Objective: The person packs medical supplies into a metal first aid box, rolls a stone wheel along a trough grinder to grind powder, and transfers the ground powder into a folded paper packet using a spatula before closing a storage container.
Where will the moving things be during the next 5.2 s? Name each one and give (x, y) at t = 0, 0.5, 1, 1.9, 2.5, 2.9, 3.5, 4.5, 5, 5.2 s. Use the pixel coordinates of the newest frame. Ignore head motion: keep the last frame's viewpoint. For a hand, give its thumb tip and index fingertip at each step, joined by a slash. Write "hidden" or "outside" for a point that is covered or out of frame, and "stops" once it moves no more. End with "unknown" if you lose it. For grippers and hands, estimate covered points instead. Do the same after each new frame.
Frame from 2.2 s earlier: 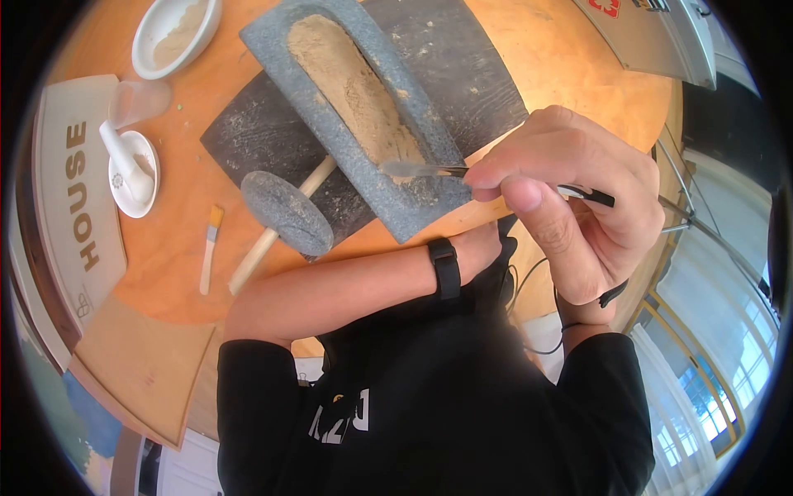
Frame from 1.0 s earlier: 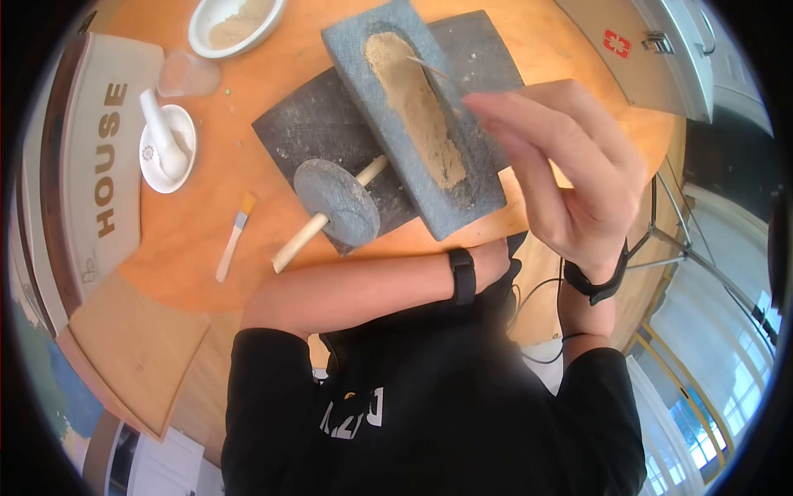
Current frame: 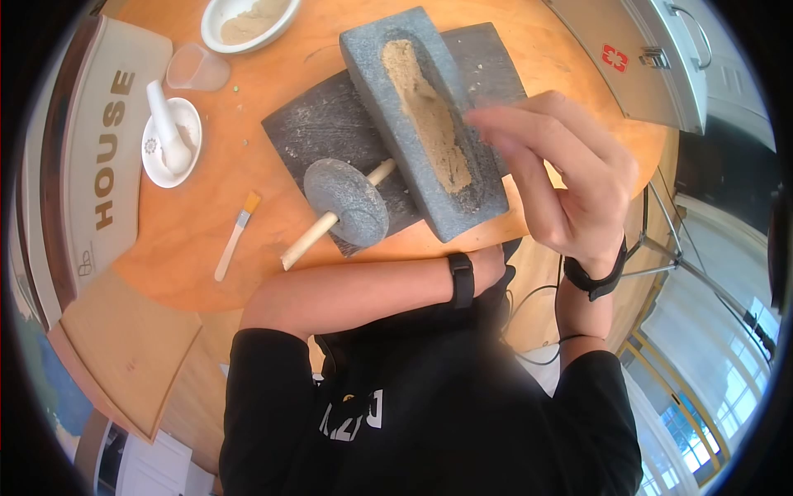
thin metal spatula: (463, 115) (480, 101) (490, 106) (497, 111) (498, 112) (512, 122) (470, 137) (475, 131) (486, 184) (488, 171)
left hand: (480, 257)/(475, 255) (482, 258)/(479, 254) (480, 261)/(482, 261) (486, 256)/(485, 253) (482, 260)/(480, 253) (485, 260)/(484, 256) (487, 263)/(487, 256) (484, 258)/(486, 250) (494, 267)/(493, 266) (505, 270)/(504, 271)
right hand: (523, 131)/(487, 116) (525, 124)/(492, 109) (528, 121)/(505, 108) (529, 118)/(505, 101) (524, 115)/(500, 101) (544, 125)/(518, 110) (517, 150)/(489, 136) (521, 141)/(493, 126) (522, 195)/(502, 183) (533, 193)/(508, 180)

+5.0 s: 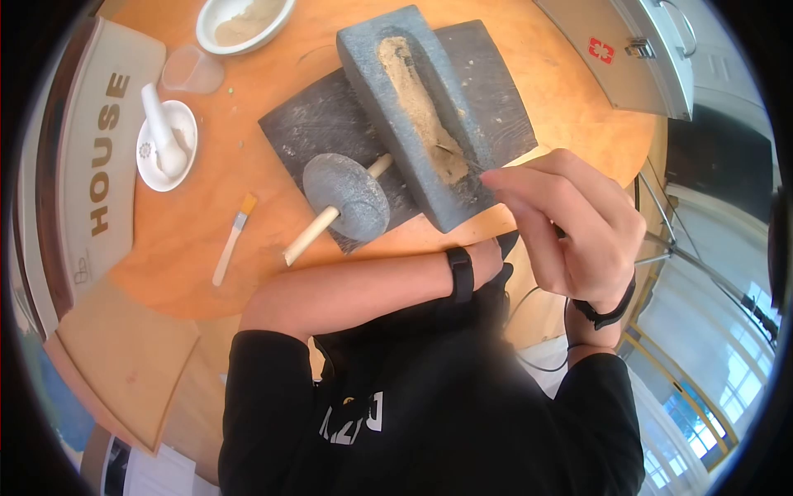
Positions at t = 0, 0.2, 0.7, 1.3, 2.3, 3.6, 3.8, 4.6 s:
thin metal spatula: (483, 171) (485, 158) (522, 127) (503, 97) (511, 90) (482, 89) (483, 110) (477, 143)
left hand: (490, 262)/(489, 261) (501, 265)/(501, 266) (504, 266)/(503, 267) (481, 266)/(480, 264) (473, 264)/(474, 253) stops
right hand: (519, 181)/(499, 168) (528, 178)/(504, 165) (543, 147)/(531, 131) (524, 103)/(504, 92) (547, 107)/(534, 93) (509, 97)/(507, 91) (509, 113)/(507, 108) (510, 162)/(508, 156)

